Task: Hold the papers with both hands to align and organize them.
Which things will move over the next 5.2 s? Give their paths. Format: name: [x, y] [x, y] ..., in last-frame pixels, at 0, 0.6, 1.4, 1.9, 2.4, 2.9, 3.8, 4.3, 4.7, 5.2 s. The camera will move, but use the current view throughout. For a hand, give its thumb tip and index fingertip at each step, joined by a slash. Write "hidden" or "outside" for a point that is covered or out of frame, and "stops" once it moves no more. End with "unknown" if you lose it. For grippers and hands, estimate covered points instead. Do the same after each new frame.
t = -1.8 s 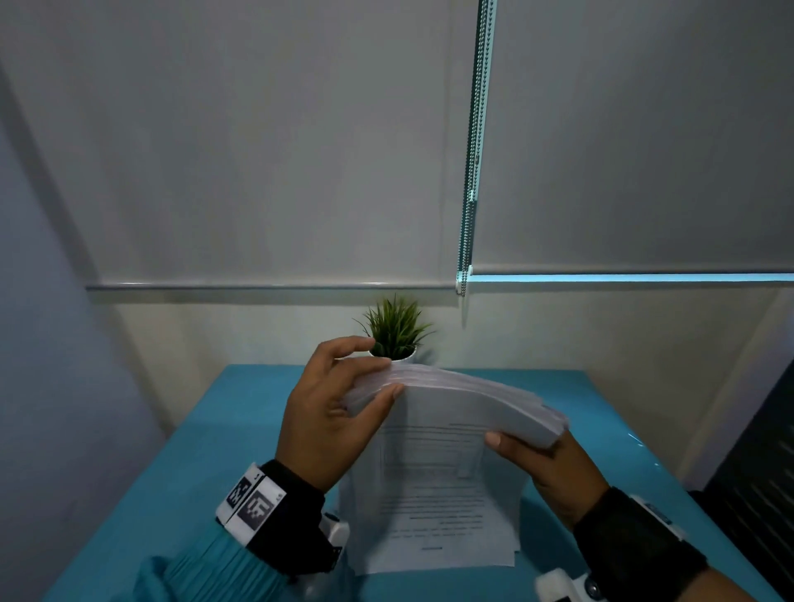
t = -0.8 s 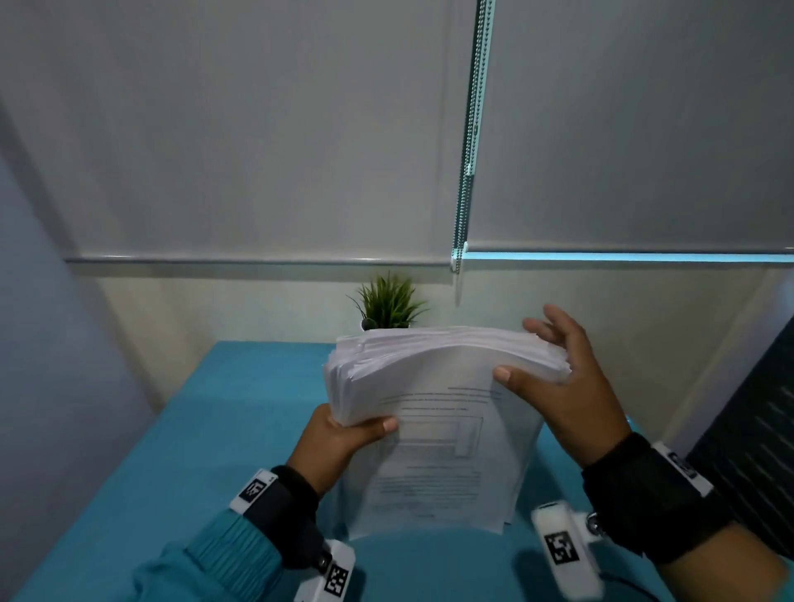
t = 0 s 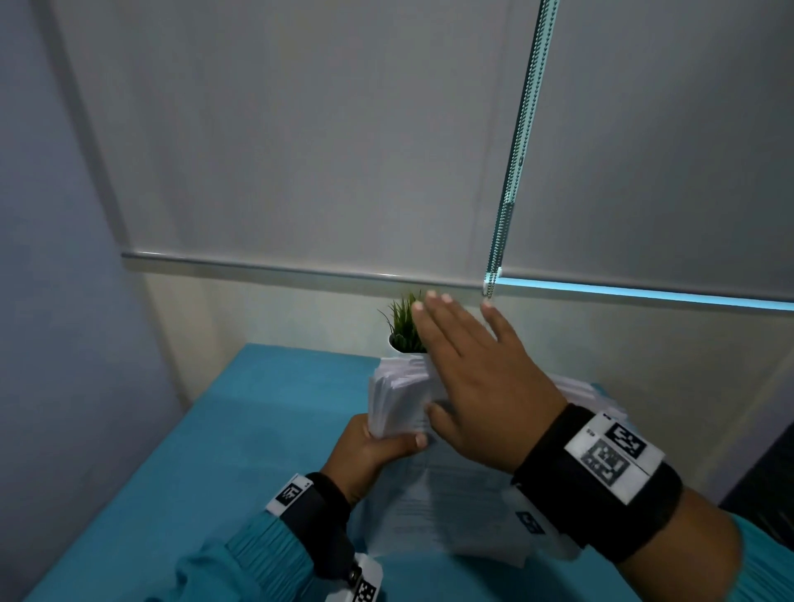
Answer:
stack of printed white papers: [440, 469] [458, 453] [465, 438] [457, 445] [470, 433] [464, 436] [443, 388] [454, 438] [452, 458] [442, 463]
left hand: [427, 443]/[426, 417] [423, 430]/[418, 411] [440, 414]/[407, 371] [423, 410]/[375, 359] [431, 393]/[432, 376] [417, 420]/[416, 430] [370, 386]/[363, 371] [400, 454]/[391, 429] [395, 460]/[390, 432] [394, 462]/[390, 431]
right hand: [427, 407]/[419, 313] [545, 410]/[621, 319] [510, 416]/[514, 396] [517, 432]/[530, 385] [525, 398]/[501, 399] [499, 427]/[547, 377] [524, 400]/[525, 395] [505, 463]/[517, 445] [529, 473]/[524, 426] [498, 465]/[513, 378]

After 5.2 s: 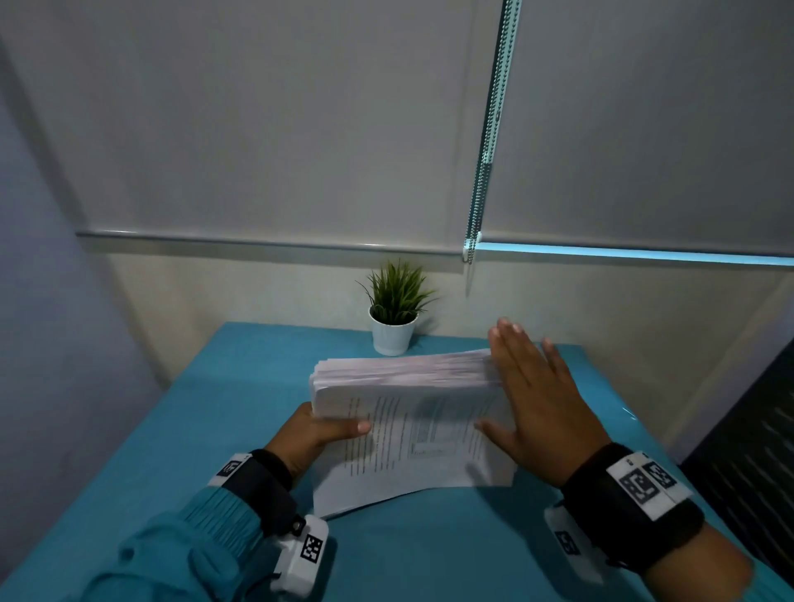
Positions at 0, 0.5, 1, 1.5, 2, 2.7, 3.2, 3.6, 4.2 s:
stack of printed white papers: [419, 428] [415, 430] [434, 421] [436, 389] [437, 417] [402, 443] [424, 418] [426, 410] [432, 411]
left hand: [371, 431]/[369, 401] [404, 399]/[398, 389] [390, 369]/[384, 346] [394, 357]/[389, 348] [393, 391]/[391, 370] [389, 397]/[393, 369] [388, 383]/[393, 376] [396, 383]/[390, 364] [398, 396]/[390, 373]
right hand: [475, 427]/[490, 341] [422, 383]/[411, 361] [501, 368]/[494, 335] [508, 344]/[478, 335] [508, 358]/[517, 303] [347, 391]/[349, 284] [460, 368]/[477, 259] [470, 385]/[464, 391] [466, 419]/[472, 385]

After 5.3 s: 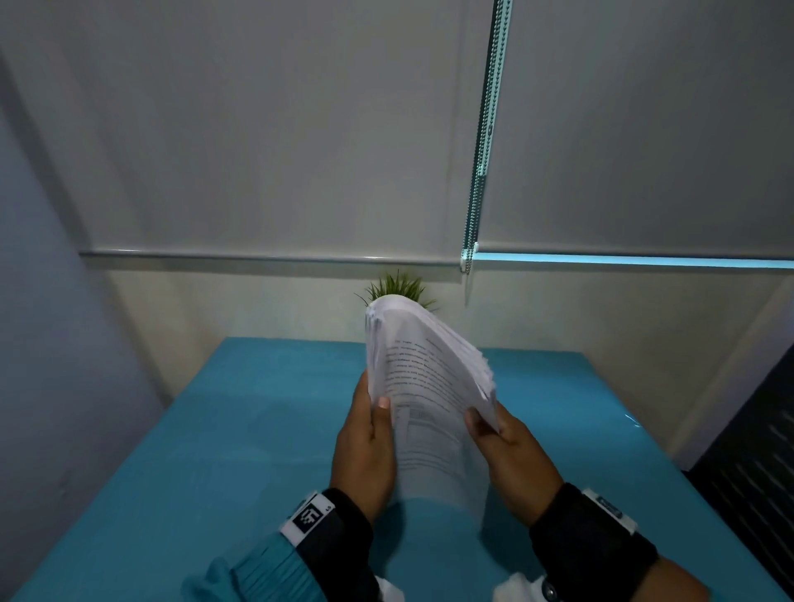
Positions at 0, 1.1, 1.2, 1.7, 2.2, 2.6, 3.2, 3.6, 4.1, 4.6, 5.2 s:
stack of printed white papers: [429, 407] [442, 422] [432, 423] [419, 444] [419, 363] [424, 419] [425, 434] [423, 440] [411, 447] [422, 449] [424, 386]
left hand: [380, 393]/[381, 365] [394, 395]/[390, 411] [387, 388]/[400, 389] [383, 390]/[358, 337] [348, 363]/[345, 359] [365, 416]/[357, 401] [360, 420]/[361, 395] [365, 438]/[362, 407] [363, 440]/[368, 411] [360, 438]/[365, 416] [363, 378]/[339, 358]
right hand: [469, 408]/[451, 391] [488, 399]/[509, 365] [488, 395]/[546, 325] [490, 411]/[464, 395] [498, 382]/[497, 368] [488, 425]/[487, 418] [518, 373]/[518, 384] [512, 373]/[522, 361] [456, 434]/[473, 357] [492, 416]/[528, 369] [509, 379]/[507, 366]

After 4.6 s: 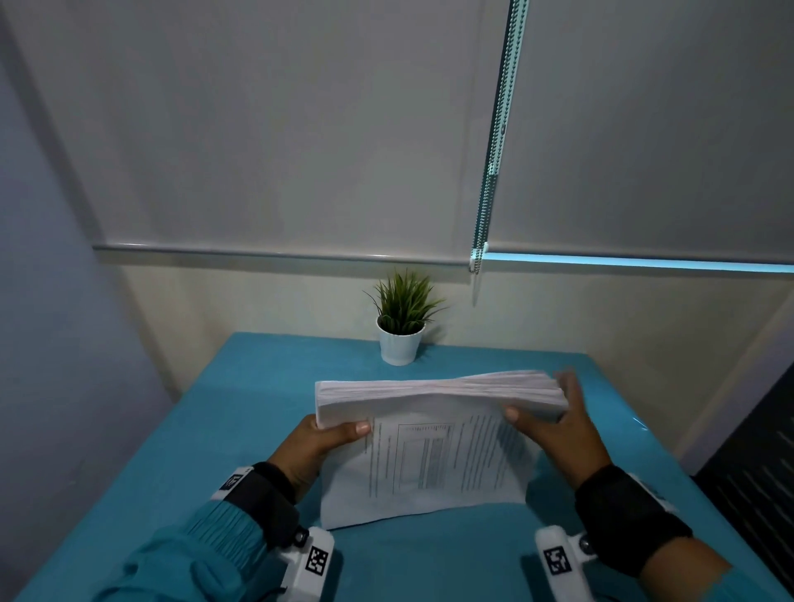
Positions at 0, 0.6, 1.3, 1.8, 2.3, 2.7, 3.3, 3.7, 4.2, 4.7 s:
stack of printed white papers: [432, 447] [435, 385] [440, 441] [437, 413] [431, 441] [427, 447] [441, 405] [449, 413] [450, 419] [449, 424]
left hand: [371, 435]/[375, 413] [374, 375]/[351, 355] [372, 429]/[353, 398] [377, 422]/[363, 405] [380, 397]/[303, 323] [395, 390]/[409, 379] [401, 388]/[410, 375] [396, 388]/[374, 362] [402, 397]/[367, 366] [380, 390]/[372, 380]
right hand: [502, 416]/[538, 370] [520, 379]/[518, 366] [524, 423]/[521, 403] [512, 412]/[516, 404] [507, 411]/[493, 403] [504, 384]/[507, 328] [486, 400]/[470, 391] [503, 391]/[501, 378] [498, 398]/[497, 386] [505, 390]/[504, 379]

